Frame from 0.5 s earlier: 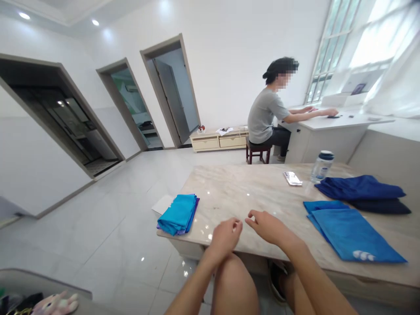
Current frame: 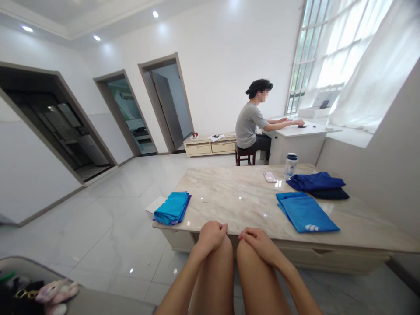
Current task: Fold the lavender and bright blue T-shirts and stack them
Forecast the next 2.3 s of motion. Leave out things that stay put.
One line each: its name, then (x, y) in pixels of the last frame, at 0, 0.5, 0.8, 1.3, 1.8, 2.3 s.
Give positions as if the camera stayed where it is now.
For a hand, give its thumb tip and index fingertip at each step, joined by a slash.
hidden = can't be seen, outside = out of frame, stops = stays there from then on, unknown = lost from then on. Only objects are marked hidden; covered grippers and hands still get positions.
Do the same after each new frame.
left hand: (227, 225)/(226, 235) (219, 231)/(223, 237) (217, 231)/(223, 234) (212, 229)/(217, 231) (214, 248)/(216, 233) outside/(224, 291)
right hand: (242, 233)/(239, 240) (238, 270)/(237, 240) (235, 264)/(232, 239) (224, 260)/(226, 238) (223, 264)/(225, 240) (233, 276)/(233, 249)

